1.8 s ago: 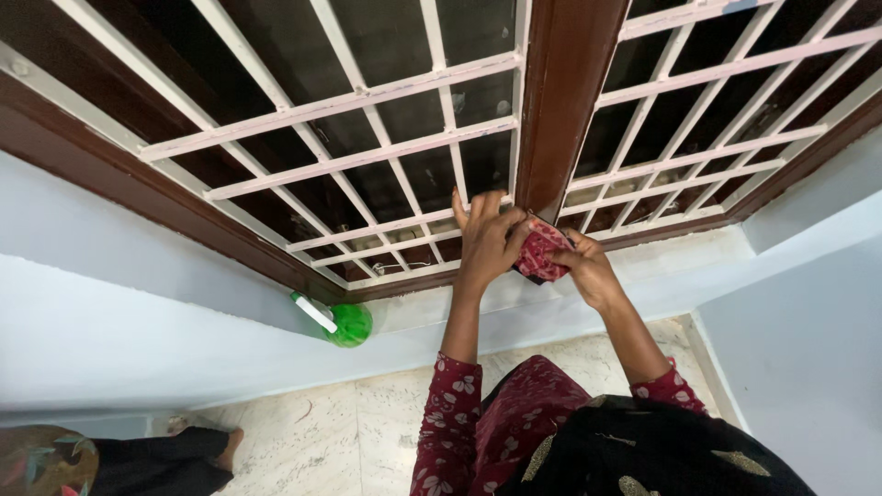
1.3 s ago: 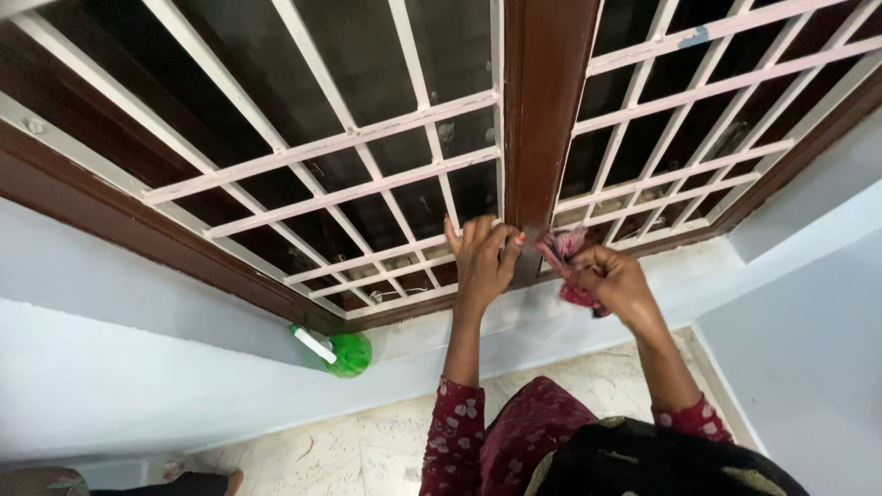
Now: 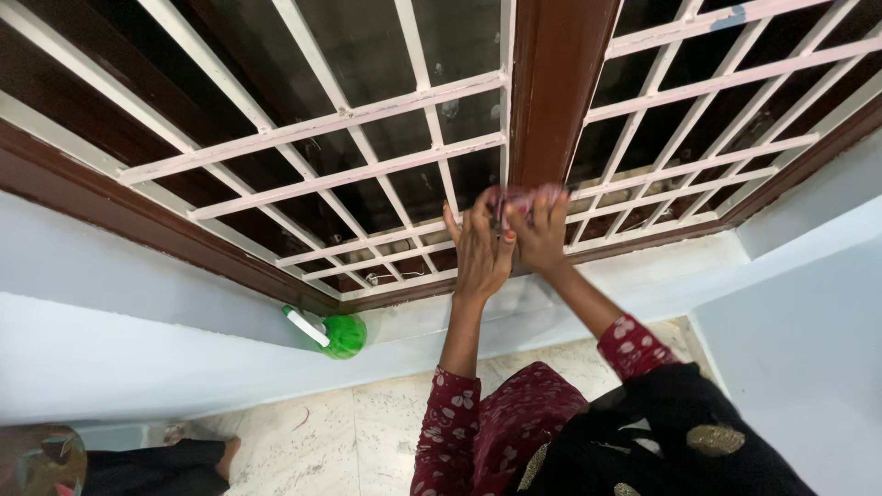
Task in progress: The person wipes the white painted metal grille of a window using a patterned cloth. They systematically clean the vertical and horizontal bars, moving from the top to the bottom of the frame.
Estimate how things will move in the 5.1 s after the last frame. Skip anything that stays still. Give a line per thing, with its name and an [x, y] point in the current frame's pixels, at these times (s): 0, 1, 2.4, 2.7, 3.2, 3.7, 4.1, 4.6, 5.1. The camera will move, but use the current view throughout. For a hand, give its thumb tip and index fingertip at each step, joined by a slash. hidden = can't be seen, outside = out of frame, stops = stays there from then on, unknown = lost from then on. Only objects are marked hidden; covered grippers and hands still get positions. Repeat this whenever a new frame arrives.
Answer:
red and pink patterned cloth: [526, 204] [548, 35] [763, 74] [575, 133] [670, 176] outside [820, 151] [669, 197] [555, 226]
left hand: [511, 233]/[488, 193] [503, 210]/[485, 177] [512, 204]/[480, 179] [512, 206]/[479, 183] [510, 209]/[476, 186] [508, 210]/[474, 188] [510, 210]/[476, 189] [513, 209]/[477, 187] [517, 206]/[481, 185]
right hand: [509, 226]/[509, 205] [559, 102]/[536, 88] [720, 119]/[721, 106] [566, 167]/[553, 160] [683, 173]/[684, 178] outside [761, 192]/[801, 145] [634, 224]/[658, 186] [536, 266]/[538, 230]

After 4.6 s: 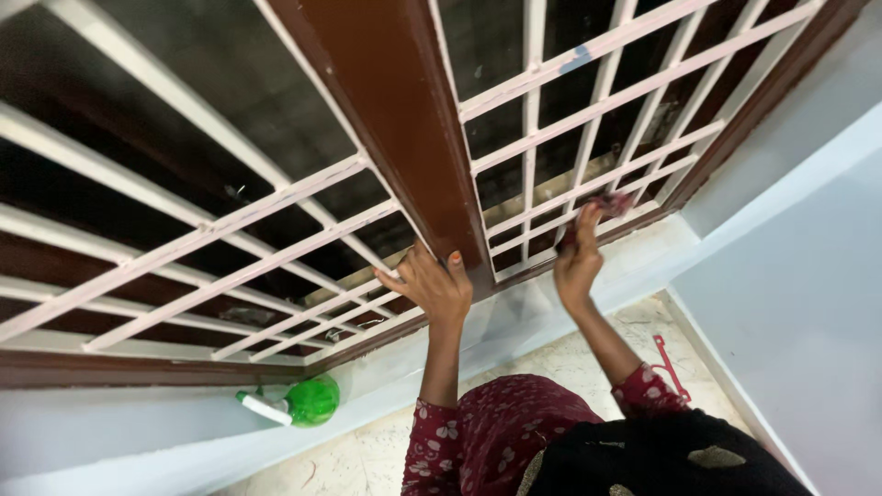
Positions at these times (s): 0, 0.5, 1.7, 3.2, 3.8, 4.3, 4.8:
red and pink patterned cloth: [606, 209] [508, 256] [524, 326] [557, 260] [566, 236] [605, 228] [601, 242]
left hand: [455, 253]/[419, 236] [460, 249]/[424, 233] [467, 271]/[422, 227] stops
right hand: [582, 240]/[593, 201] [499, 298]/[491, 263] [534, 318]/[531, 311] [562, 272]/[558, 263] [567, 239]/[566, 231] [604, 236]/[611, 226] [616, 243]/[619, 240]

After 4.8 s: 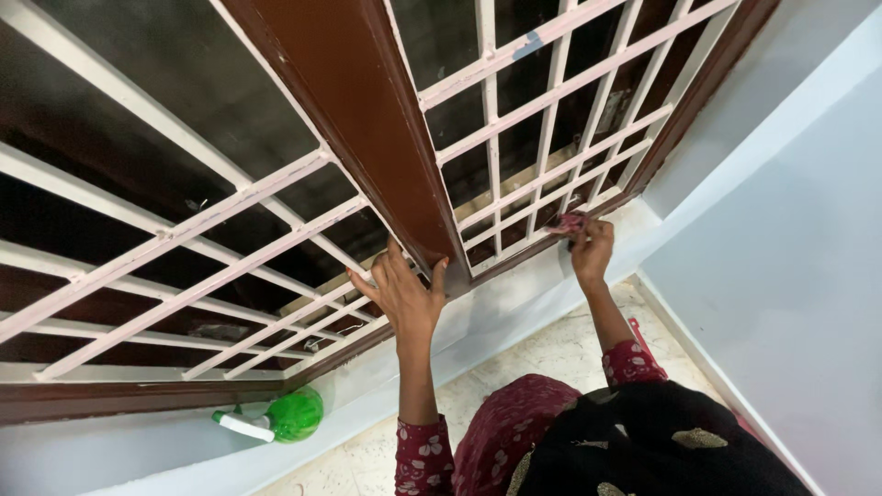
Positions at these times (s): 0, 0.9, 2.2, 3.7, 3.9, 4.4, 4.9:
red and pink patterned cloth: [569, 226] [697, 121] [511, 263] [426, 296] [427, 305] [442, 307] [446, 297]
left hand: [448, 261]/[390, 237] [444, 260]/[394, 234] [448, 256]/[392, 233] [405, 310]/[402, 302] [400, 306]/[400, 306] [400, 310]/[385, 291] [385, 319]/[359, 318]
right hand: [583, 225]/[586, 222] [701, 148]/[709, 118] [513, 265]/[517, 260] [451, 299]/[431, 281] [459, 278]/[436, 270] [464, 287]/[456, 275] [455, 295]/[445, 281]

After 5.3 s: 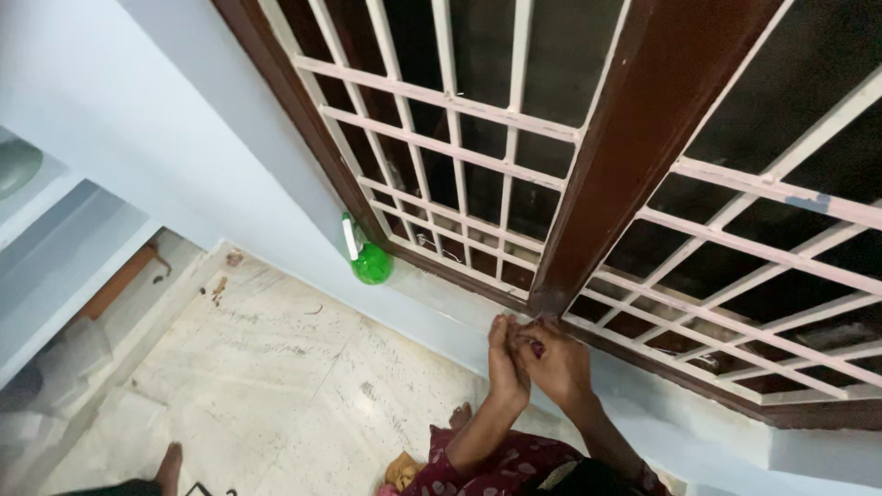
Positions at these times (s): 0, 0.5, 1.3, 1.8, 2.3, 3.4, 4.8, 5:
red and pink patterned cloth: [532, 340] [526, 334] [591, 169] [533, 304] [533, 224] [329, 90] [521, 250] [467, 246]
left hand: [502, 322]/[512, 315] [506, 329]/[527, 328] [611, 197]/[611, 155] [555, 315]/[545, 292] [536, 246]/[497, 226] [339, 116]/[327, 87] [526, 277]/[530, 258] [469, 256]/[470, 249]
right hand: [524, 337]/[525, 329] [519, 350]/[521, 340] [636, 267]/[674, 259] [642, 257]/[667, 250] [634, 254]/[635, 233] [659, 264]/[660, 247] [666, 271]/[655, 256] [669, 276]/[659, 266]

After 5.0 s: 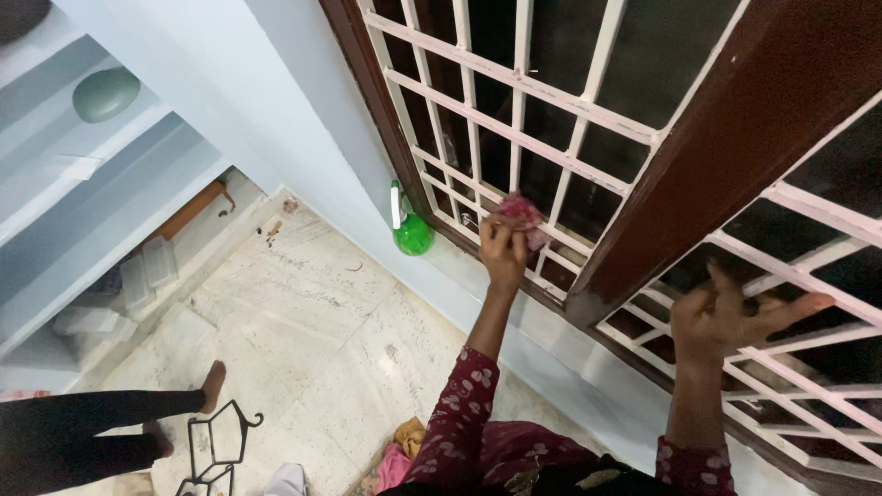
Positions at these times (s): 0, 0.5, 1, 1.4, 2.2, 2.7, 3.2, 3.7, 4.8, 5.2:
red and pink patterned cloth: [518, 218] [420, 155] [423, 176] [462, 209] [538, 264] [536, 224] [649, 217] [712, 122] [670, 256] [601, 304]
left hand: [518, 228]/[521, 221] [414, 171]/[408, 152] [434, 189]/[429, 172] [479, 221]/[481, 211] [520, 263]/[528, 251] [543, 251]/[546, 245] [630, 212]/[625, 200] [739, 156]/[754, 106] [684, 274]/[662, 248] [601, 308]/[593, 290]
right hand: [729, 284]/[721, 272] [742, 290]/[736, 279] [733, 289]/[730, 275] [718, 288]/[715, 270] [710, 264]/[700, 251] [711, 265]/[702, 248] [702, 268]/[703, 257] [702, 268]/[696, 249] [691, 280]/[706, 272] [724, 278]/[712, 263]

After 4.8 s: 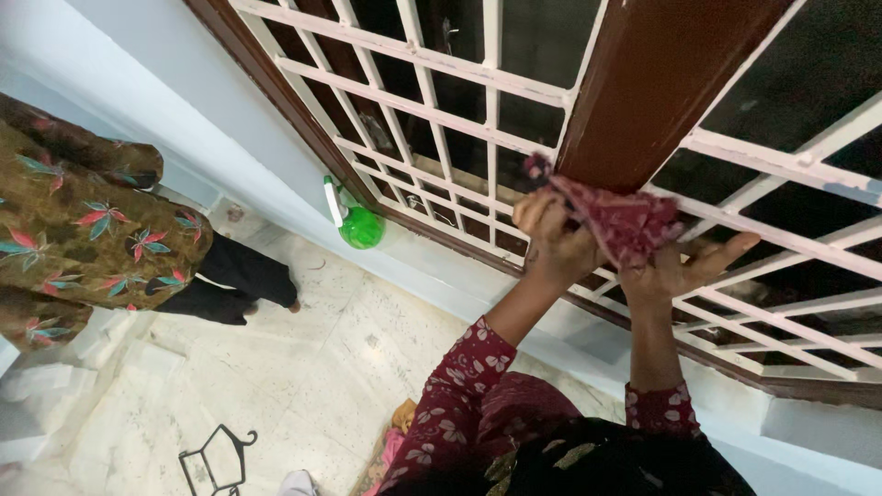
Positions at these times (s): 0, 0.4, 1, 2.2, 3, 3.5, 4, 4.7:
red and pink patterned cloth: [613, 218] [563, 269] [523, 271] [473, 243] [535, 215] [433, 175] [362, 146] [428, 192]
left hand: [630, 233]/[605, 211] [564, 273]/[554, 257] [522, 274]/[515, 256] [481, 257]/[471, 239] [531, 236]/[532, 215] [425, 186]/[420, 170] [362, 179]/[350, 158] [437, 206]/[430, 195]
right hand: [640, 236]/[653, 224] [672, 228]/[658, 214] [680, 229]/[662, 212] [702, 233]/[689, 219] [685, 234]/[676, 223] [709, 240]/[697, 231] [713, 239]/[701, 231] [702, 234]/[689, 221]

